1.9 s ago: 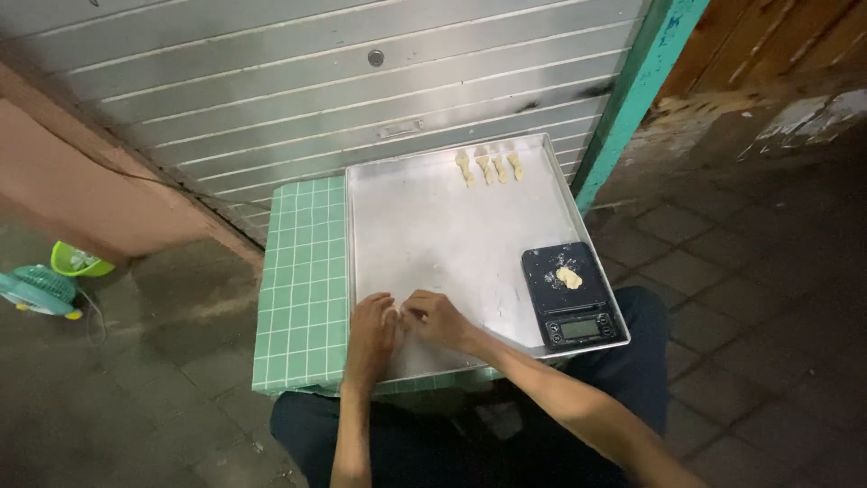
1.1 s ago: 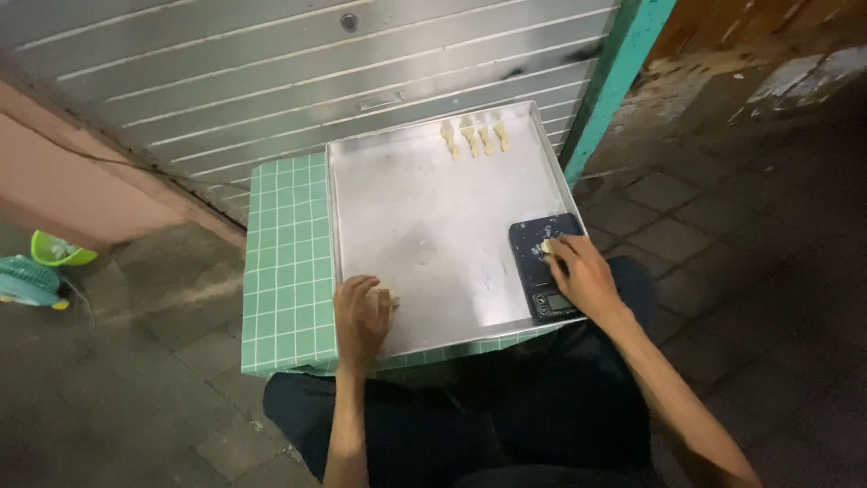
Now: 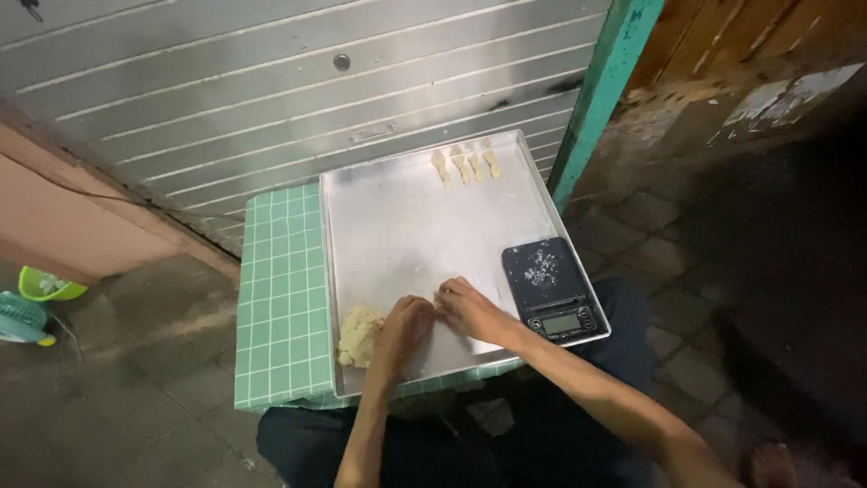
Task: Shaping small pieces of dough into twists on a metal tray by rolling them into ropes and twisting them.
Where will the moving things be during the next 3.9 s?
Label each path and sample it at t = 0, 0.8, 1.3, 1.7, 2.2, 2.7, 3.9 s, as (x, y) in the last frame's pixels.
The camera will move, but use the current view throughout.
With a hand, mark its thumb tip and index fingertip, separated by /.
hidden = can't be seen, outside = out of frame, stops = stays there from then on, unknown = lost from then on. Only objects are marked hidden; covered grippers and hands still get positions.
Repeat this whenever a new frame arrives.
small piece of pale dough: (435, 306) (437, 313) (441, 325) (435, 304) (435, 303) (433, 313) (442, 315)
left hand: (434, 318)/(437, 309) (439, 324)/(438, 314) (437, 333)/(436, 328) (432, 315)/(432, 307) (436, 318)/(434, 307) stops
right hand: (440, 316)/(439, 311) (441, 326)/(440, 324) (446, 332)/(443, 330) (438, 304)/(443, 305) (437, 316)/(436, 310) (443, 321)/(444, 315) (446, 327)/(438, 306)

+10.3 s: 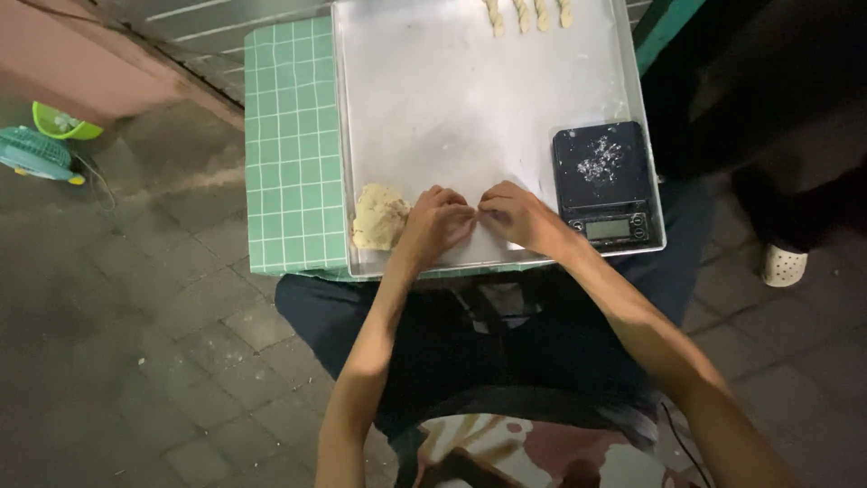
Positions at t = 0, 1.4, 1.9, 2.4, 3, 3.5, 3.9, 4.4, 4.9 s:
right hand: (481, 222)/(477, 211) (486, 220)/(486, 219) (486, 228)/(487, 221) (476, 223)/(476, 216) (477, 226)/(479, 220) (475, 225)/(477, 221) (478, 231)/(482, 229) (479, 231)/(482, 227) (478, 226)/(480, 219)

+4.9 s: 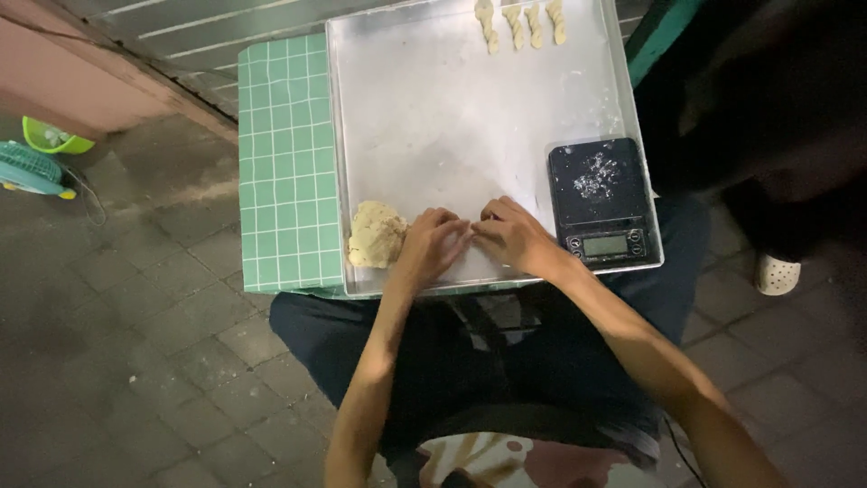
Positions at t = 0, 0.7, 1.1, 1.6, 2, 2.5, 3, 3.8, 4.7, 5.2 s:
small piece of pale dough: (470, 228) (473, 236) (472, 240) (481, 239) (479, 236) (479, 236) (486, 234) (492, 223) (488, 227) (490, 230)
left hand: (470, 239)/(469, 228) (469, 242)/(471, 236) (467, 247)/(465, 242) (476, 240)/(474, 235) (479, 241)/(477, 238) (477, 242)/(472, 240) (483, 242)/(484, 235) (489, 227)/(486, 222) (485, 237)/(487, 224) (488, 236)/(487, 230)
right hand: (474, 244)/(476, 237) (478, 249)/(478, 241) (484, 252)/(482, 247) (489, 247)/(487, 238) (482, 245)/(486, 243) (484, 240)/(492, 246) (492, 244)/(489, 235) (502, 229)/(498, 229) (492, 239)/(490, 228) (494, 238)/(490, 235)

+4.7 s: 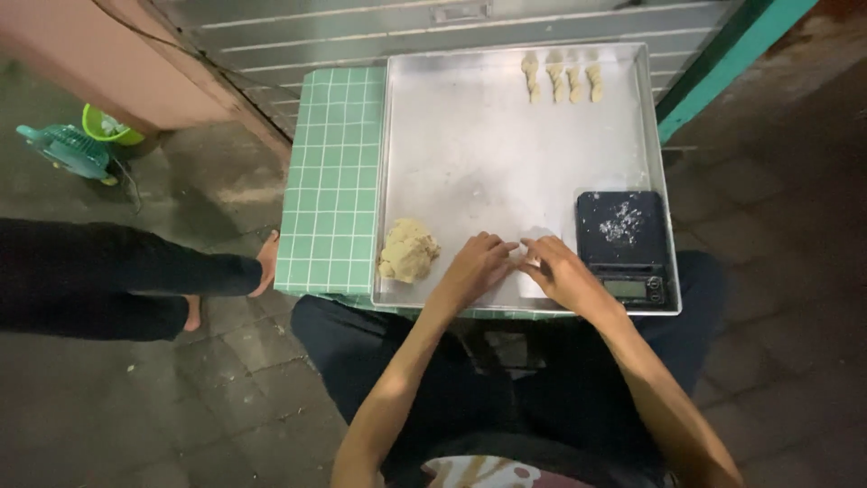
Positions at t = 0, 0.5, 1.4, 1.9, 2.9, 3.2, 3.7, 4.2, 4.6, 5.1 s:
right hand: (521, 268)/(521, 257) (523, 266)/(519, 263) (529, 266)/(526, 268) (523, 271)/(525, 273) (538, 261)/(537, 266) (540, 268)/(540, 267) (536, 268)/(536, 269) (551, 267)/(549, 258) (544, 267)/(545, 268) (523, 267)/(521, 267)

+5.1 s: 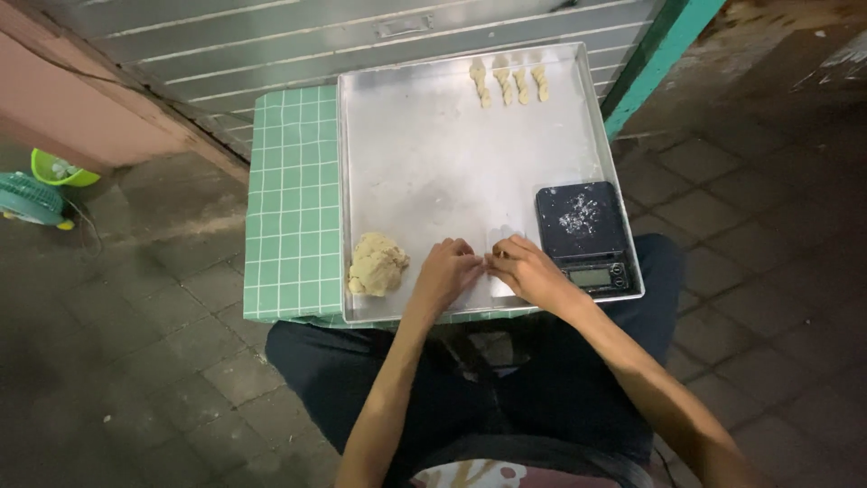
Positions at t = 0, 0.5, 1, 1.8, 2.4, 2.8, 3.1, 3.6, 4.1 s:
small piece of pale dough: (485, 262) (474, 264) (472, 261) (476, 261) (474, 269) (469, 272) (466, 273) (481, 266) (482, 266)
left hand: (482, 268)/(483, 262) (468, 271)/(466, 265) (467, 276)/(468, 262) (468, 270)/(470, 264) (472, 279)/(474, 273) (466, 280)/(462, 276) (463, 281)/(462, 281) (478, 271)/(476, 268) (478, 273)/(481, 269)
right hand: (489, 270)/(487, 269) (485, 267)/(485, 267) (484, 281)/(476, 269) (485, 274)/(478, 270) (481, 276)/(481, 278) (476, 276)/(479, 275) (472, 280)/(479, 283) (486, 274)/(484, 269) (485, 270)/(483, 273)

